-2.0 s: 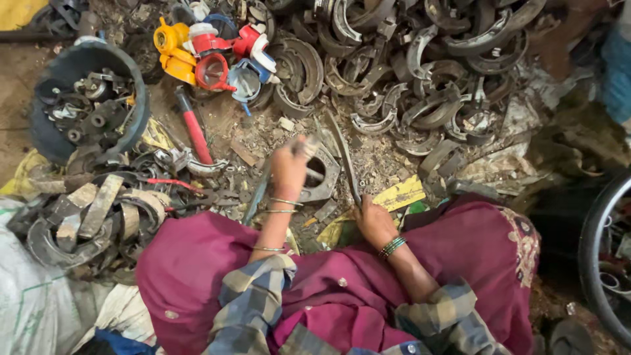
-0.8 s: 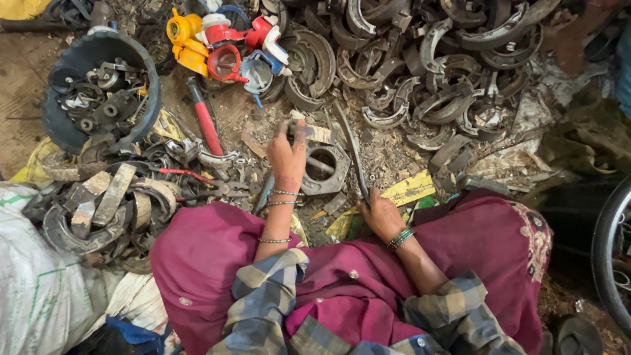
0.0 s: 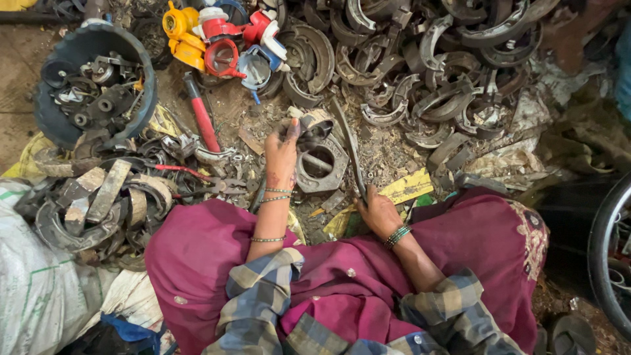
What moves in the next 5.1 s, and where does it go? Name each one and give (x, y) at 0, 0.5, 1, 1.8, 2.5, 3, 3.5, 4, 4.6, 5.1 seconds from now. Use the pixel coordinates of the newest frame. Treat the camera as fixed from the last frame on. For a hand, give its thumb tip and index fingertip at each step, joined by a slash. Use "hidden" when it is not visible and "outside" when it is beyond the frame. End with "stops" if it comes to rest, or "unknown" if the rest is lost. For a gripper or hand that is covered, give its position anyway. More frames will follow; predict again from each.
long curved machete: (352, 148) (355, 117) (404, 96) (333, 140) (427, 74) (406, 81) (409, 71) (401, 62) (498, 84) (533, 98)
curved metal brake shoe: (311, 124) (319, 130) (314, 127) (310, 140) (307, 136) (309, 135) (311, 134) (312, 133) (317, 136) (315, 131)
left hand: (294, 123)/(300, 126) (309, 128)/(312, 133) (305, 129)/(309, 133) (314, 131)/(312, 136) (312, 130)/(314, 139) (311, 129)/(314, 138) (314, 129)/(315, 142) (315, 127)/(314, 137) (320, 130)/(318, 138) (313, 126)/(317, 136)
right hand: (357, 201)/(370, 194) (356, 197)/(367, 179) (370, 202)/(384, 182) (347, 203)/(355, 177) (373, 196)/(396, 174) (374, 193)/(389, 171) (376, 187)/(392, 165) (378, 180)/(391, 161) (383, 180)/(395, 171) (395, 177)/(407, 166)

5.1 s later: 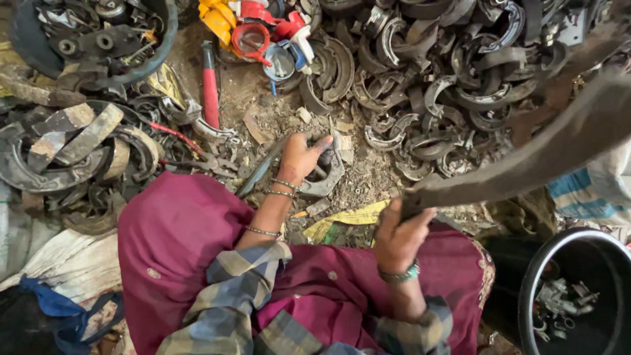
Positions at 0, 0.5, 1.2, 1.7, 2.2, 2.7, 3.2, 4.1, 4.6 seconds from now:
long curved machete: (527, 168) (529, 170) (350, 149) (361, 142) (422, 148) (507, 174) (519, 232) (379, 137) (500, 134)
left hand: (330, 137)/(327, 147) (326, 137)/(323, 143) (322, 138)/(320, 144) (320, 140)/(317, 147) (320, 140)/(314, 146) (311, 137)/(310, 147) (318, 138)/(315, 147) (321, 144)/(318, 153) (334, 146)/(334, 146)
right hand: (398, 203)/(408, 196) (393, 207)/(405, 195) (348, 209)/(355, 201) (355, 206)/(370, 199) (367, 198)/(383, 195) (375, 202)/(390, 197) (395, 209)/(406, 204) (356, 207)/(367, 198) (390, 213)/(401, 197)

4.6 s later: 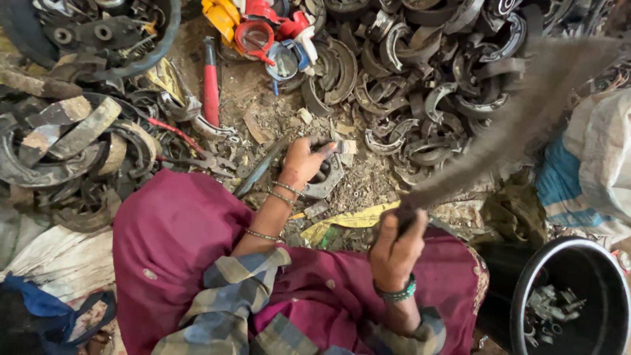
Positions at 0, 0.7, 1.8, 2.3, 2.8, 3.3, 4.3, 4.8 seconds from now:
long curved machete: (503, 143) (391, 130) (357, 144) (353, 142) (352, 144) (344, 137) (353, 139) (362, 128)
right hand: (389, 217)/(401, 201) (366, 206)/(377, 198) (348, 204)/(359, 197) (347, 204)/(357, 194) (351, 203)/(364, 196) (354, 201)/(366, 187) (356, 201)/(368, 193) (357, 198)/(369, 192)

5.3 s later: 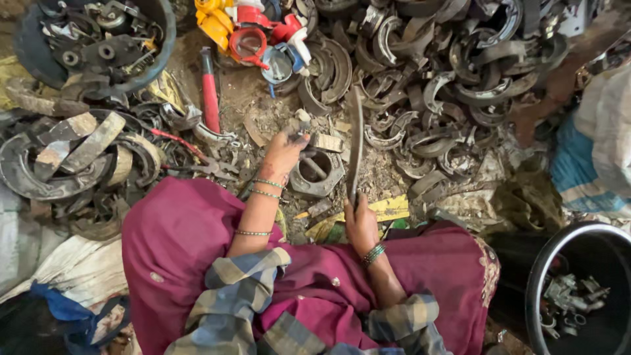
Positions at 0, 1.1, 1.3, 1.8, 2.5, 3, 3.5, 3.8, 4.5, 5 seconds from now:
long curved machete: (357, 143) (369, 149) (355, 152) (352, 157) (356, 153) (364, 152) (375, 158) (368, 145) (355, 151) (374, 143)
curved metal brake shoe: (321, 142) (326, 139) (320, 139) (315, 146) (330, 166) stops
left hand: (307, 139)/(308, 131) (329, 151)/(315, 131) (323, 147)/(308, 128) (319, 153)/(306, 137) (318, 189)/(320, 179) (323, 184)/(323, 184) (322, 190)/(321, 191) stops

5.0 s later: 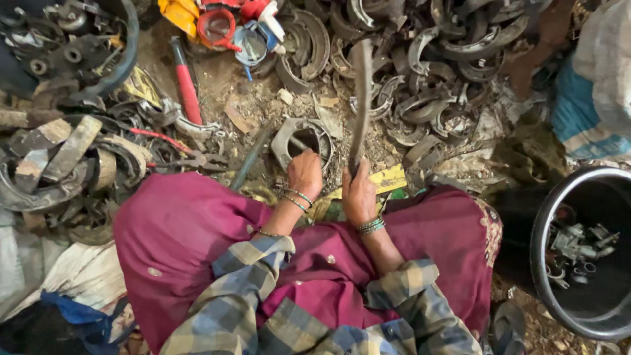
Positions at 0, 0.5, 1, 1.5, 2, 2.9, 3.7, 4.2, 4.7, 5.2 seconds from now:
long curved machete: (362, 108) (360, 110) (334, 128) (349, 110) (366, 95) (365, 117) (371, 112) (341, 121) (366, 114) (338, 125)
curved metal brake shoe: (324, 142) (326, 140) (323, 142) (325, 141) (325, 140) (329, 147) (329, 148) (328, 151) (331, 155) (314, 138)
left hand: (314, 165)/(315, 168) (313, 162)/(314, 166) (313, 158)/(314, 163) (310, 158)/(311, 161) (313, 162)/(312, 166) (316, 166)/(317, 168) (318, 164)/(317, 169) (318, 167)/(317, 171) (323, 167)/(322, 162) (316, 151)/(305, 130)

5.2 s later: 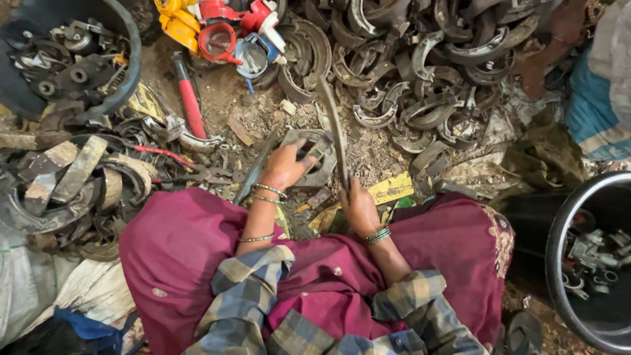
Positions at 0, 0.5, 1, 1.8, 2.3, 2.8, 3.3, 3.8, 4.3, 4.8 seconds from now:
long curved machete: (336, 133) (329, 131) (337, 125) (496, 133) (444, 79) (359, 93) (364, 105) (354, 115) (345, 121) (372, 104)
curved metal brake shoe: (312, 148) (302, 136) (299, 139) (300, 138) (303, 140) (300, 150) (304, 151) (301, 151) (306, 154) (317, 153)
left hand: (314, 161)/(302, 140) (293, 147)/(292, 130) (295, 148)/(289, 142) (289, 143)/(287, 146) (287, 144)/(289, 146) (285, 155)/(287, 155) (289, 155)/(290, 158) (285, 153)/(286, 156) (303, 168)/(297, 164) (306, 160)/(304, 163)
right hand: (341, 190)/(350, 183) (336, 189)/(345, 179) (339, 187)/(348, 175) (368, 177)/(378, 168) (373, 176)/(379, 166) (350, 179)/(359, 167) (346, 181)/(354, 169) (343, 184)/(351, 172) (341, 188)/(348, 174) (352, 188)/(362, 172)

